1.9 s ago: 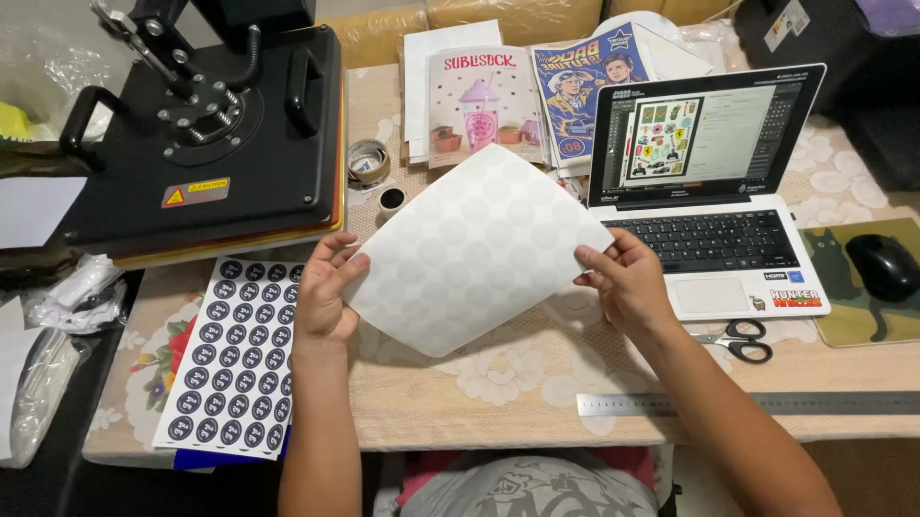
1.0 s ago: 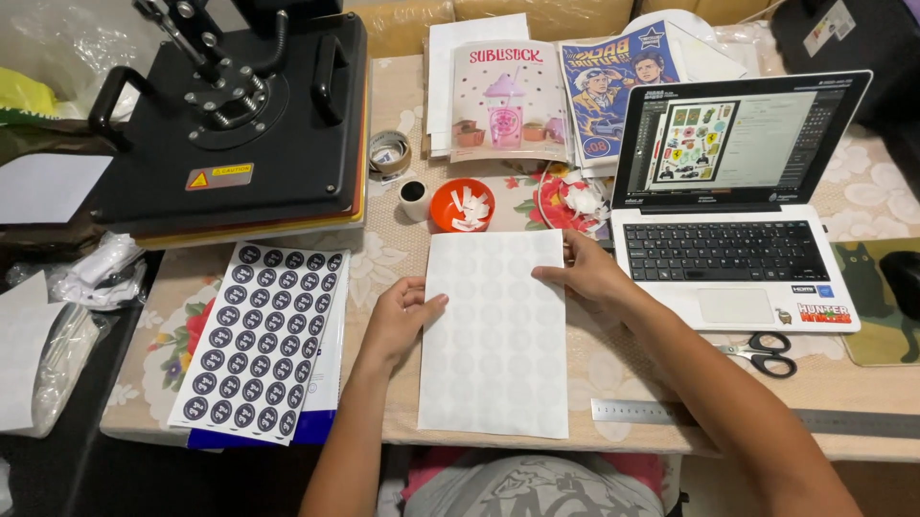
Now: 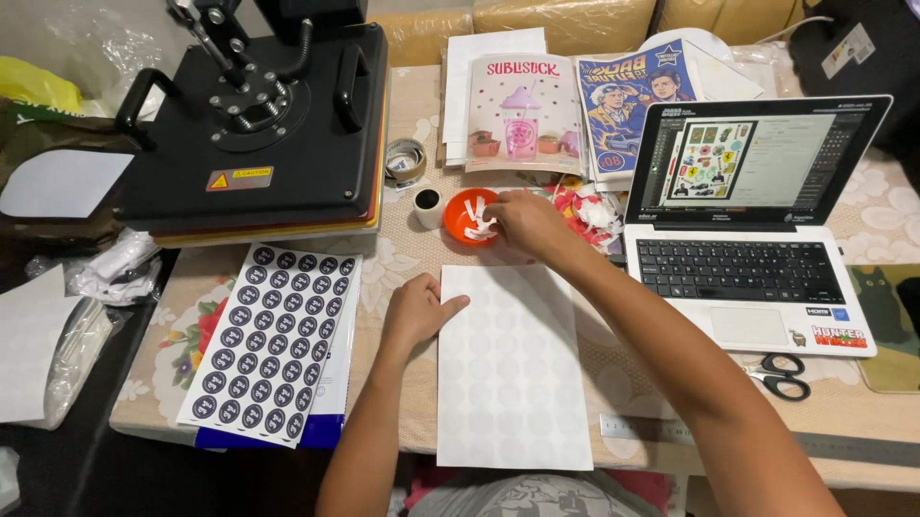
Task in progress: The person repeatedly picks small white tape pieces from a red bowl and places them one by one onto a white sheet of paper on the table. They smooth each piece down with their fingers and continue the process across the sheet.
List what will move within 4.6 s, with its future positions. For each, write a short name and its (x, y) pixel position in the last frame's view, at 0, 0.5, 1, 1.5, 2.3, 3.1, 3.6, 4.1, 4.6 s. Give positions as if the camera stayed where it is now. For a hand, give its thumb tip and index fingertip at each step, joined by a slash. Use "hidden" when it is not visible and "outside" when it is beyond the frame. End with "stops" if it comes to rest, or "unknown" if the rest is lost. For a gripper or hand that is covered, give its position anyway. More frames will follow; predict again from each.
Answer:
small white tape strip: hidden hidden hidden (495, 218) (511, 263) (532, 278) (541, 282) (533, 282) (474, 292)
left hand: (461, 301)/(439, 301) (452, 299)/(436, 301) (458, 299)/(435, 303) (468, 280)/(450, 274) (515, 265)/(502, 262) (535, 286)/(536, 276) (537, 292)/(542, 284) (516, 283)/(524, 281) (457, 291)/(463, 290)
right hand: (492, 230)/(489, 224) (482, 233)/(476, 227) (474, 216)/(473, 212) (499, 205)/(497, 199) (532, 261)/(530, 253) (539, 282)/(533, 281) (546, 288)/(543, 291) (562, 279)/(561, 285) (605, 214)/(601, 210)

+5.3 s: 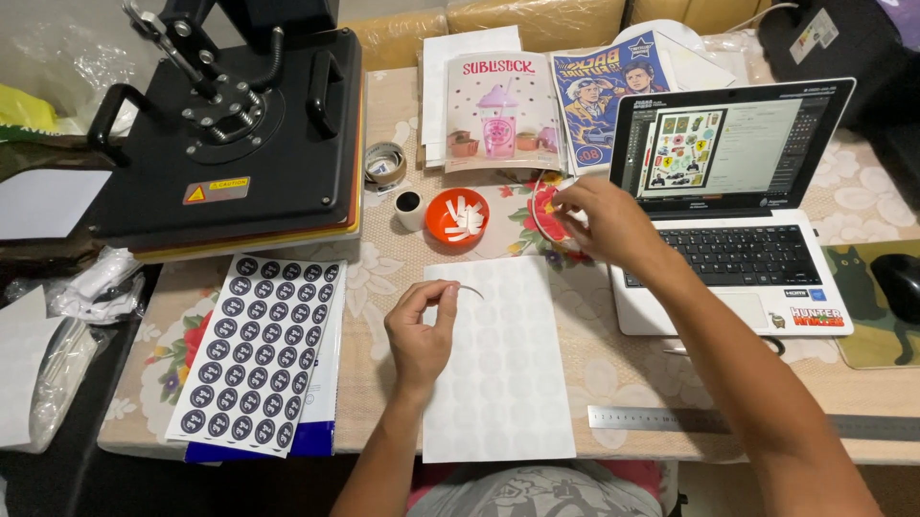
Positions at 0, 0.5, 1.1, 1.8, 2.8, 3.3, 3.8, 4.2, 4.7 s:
small white tape strip: (470, 290) (497, 283) (509, 282) (523, 286) (477, 226) (478, 245) (480, 247) (481, 248) hidden
left hand: (450, 287)/(454, 285) (478, 277)/(481, 275) (495, 290)/(498, 285) (468, 324)/(439, 260) (468, 286)/(450, 251) (474, 273)/(464, 260) stops
right hand: (562, 220)/(554, 207) (512, 292)/(505, 280) (522, 282)/(529, 255) (531, 288)/(532, 259) (485, 218)/(470, 194) (489, 244)/(464, 228) (490, 244)/(465, 228) (491, 247)/(466, 228) (496, 268)/(470, 237)

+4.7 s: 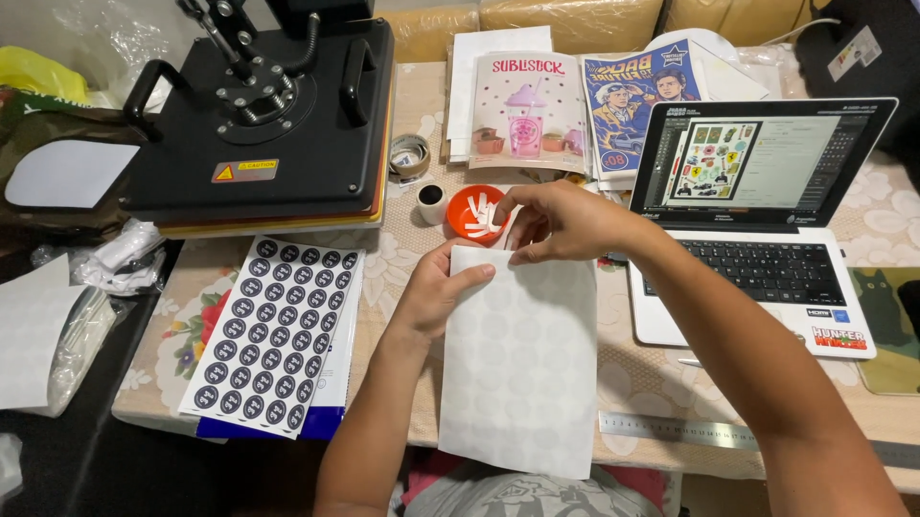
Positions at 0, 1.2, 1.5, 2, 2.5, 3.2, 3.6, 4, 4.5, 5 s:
white sheet with faint circles: (519, 358) (517, 355) (512, 357) (511, 347) (501, 344) (507, 342) stops
left hand: (498, 269)/(491, 251) (482, 265)/(476, 240) (481, 266)/(466, 237) (473, 257)/(449, 229) (457, 258)/(431, 233) (452, 273)/(436, 251) (449, 278)/(440, 257) (453, 278)/(440, 256) (450, 278)/(430, 255) (454, 279)/(432, 260)
right hand: (520, 264)/(496, 231) (507, 306)/(485, 280) (538, 300)/(545, 256) (551, 299)/(565, 271) (545, 346)/(561, 282) (551, 344)/(570, 282) (552, 339)/(573, 282) (483, 339)/(476, 289) (450, 359)/(442, 293) (450, 348)/(456, 280)

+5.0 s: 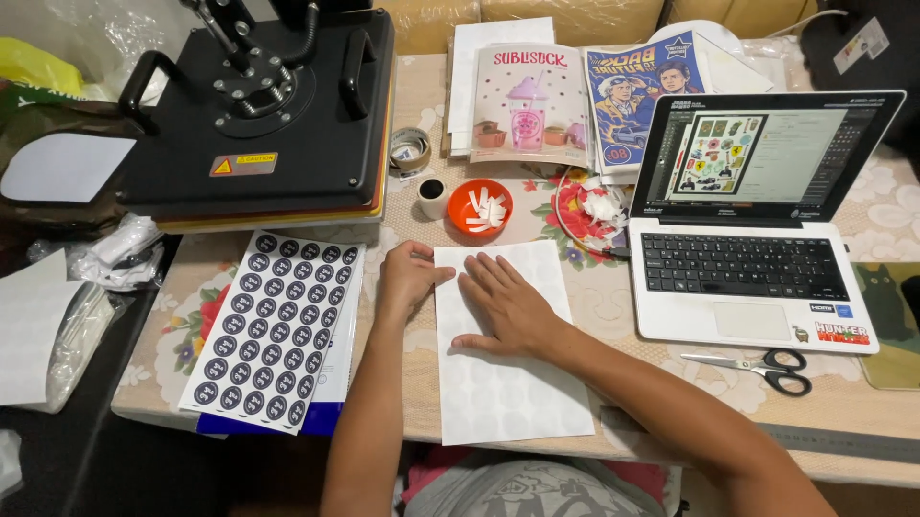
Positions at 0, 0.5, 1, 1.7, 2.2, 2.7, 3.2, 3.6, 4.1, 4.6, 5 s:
small white tape strip: hidden hidden hidden hidden hidden hidden (513, 190) (564, 203) (580, 215) (577, 224) (575, 223)
left hand: (455, 275)/(432, 256) (452, 280)/(432, 255) (456, 284)/(450, 263) (466, 300)/(445, 267) (470, 228)/(473, 217) (480, 216)/(484, 215) (510, 179)/(512, 165) (551, 198)/(546, 181) (572, 230)/(578, 218) (570, 235)/(575, 231) (570, 234)/(576, 233)
right hand: (452, 346)/(456, 277) (449, 340)/(456, 272) (452, 341)/(460, 274) (485, 328)/(522, 261) (500, 337)/(525, 265) (524, 358)/(536, 292) (522, 222)/(532, 185) (570, 200)/(574, 195) (580, 225)/(579, 221) stops

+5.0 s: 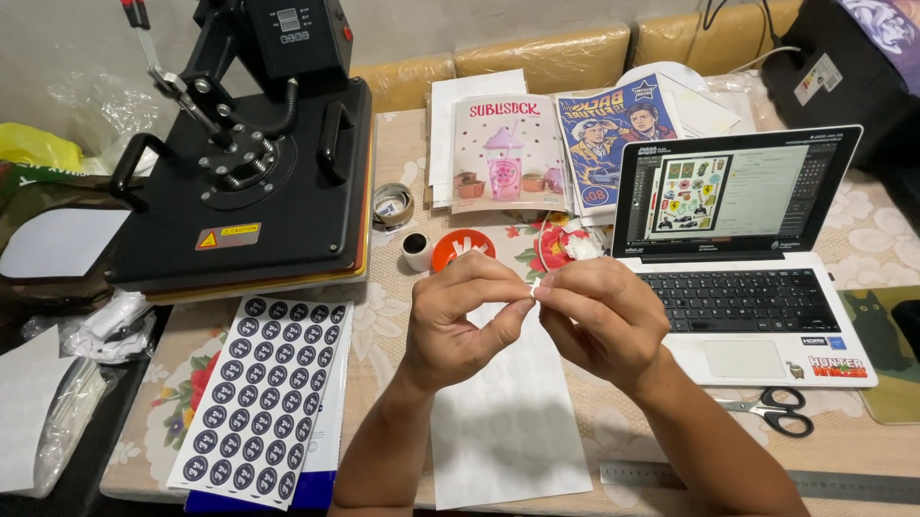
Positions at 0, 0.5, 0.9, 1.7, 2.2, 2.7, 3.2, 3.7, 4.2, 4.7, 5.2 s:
small white tape strip: (533, 289) (529, 292) (527, 294) (526, 297) (528, 302) (650, 281) (630, 321) (613, 334) (554, 344) (531, 387) (526, 389)
left hand: (529, 300)/(534, 299) (525, 301)/(530, 303) (529, 307)/(529, 307) (526, 308)/(528, 308) (526, 304)/(529, 308) (548, 245)/(548, 241) (583, 227)/(585, 225) (474, 294)/(472, 285) (455, 295)/(456, 293) (459, 304)/(458, 309) (449, 307)/(456, 306)
right hand: (537, 292)/(536, 293) (540, 288)/(534, 300) (534, 294)/(532, 301) (532, 305)/(530, 306) (536, 305)/(531, 306) (670, 276)/(664, 272) (637, 319)/(632, 316) (618, 327)/(613, 322) (557, 335)/(550, 339) (530, 376)/(529, 358) (527, 379)/(530, 355)

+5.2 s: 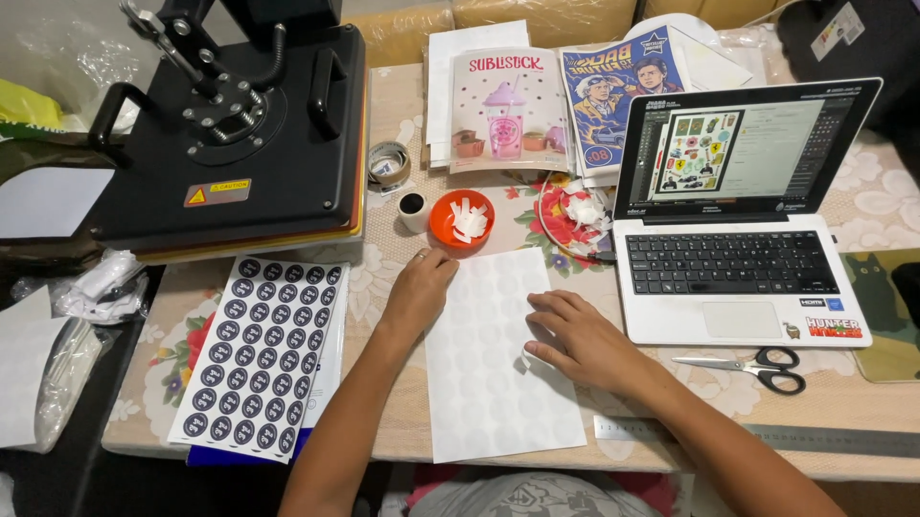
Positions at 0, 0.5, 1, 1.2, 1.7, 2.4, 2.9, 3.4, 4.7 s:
white sheet with faint circles: (502, 353) (502, 353) (502, 353) (502, 353) (502, 353) (496, 353) (498, 360) (508, 369) (508, 372)
small white tape strip: (525, 355) (525, 356) (525, 355) (524, 357) (533, 346) (565, 320) (579, 322) (580, 246) (530, 261)
left hand: (447, 274)/(454, 272) (447, 285)/(457, 281) (441, 281)/(456, 270) (441, 291)/(459, 271) (460, 283)/(454, 266) (449, 279)/(450, 246) (453, 282)/(449, 267) (508, 277)/(515, 269) (524, 273)/(521, 266)
right hand: (526, 344)/(529, 321) (527, 345)/(529, 320) (526, 347)/(528, 322) (526, 347)/(528, 322) (535, 337)/(534, 321) (569, 310)/(547, 295) (586, 315)/(560, 299) (588, 256)/(588, 235) (550, 248)/(526, 253)

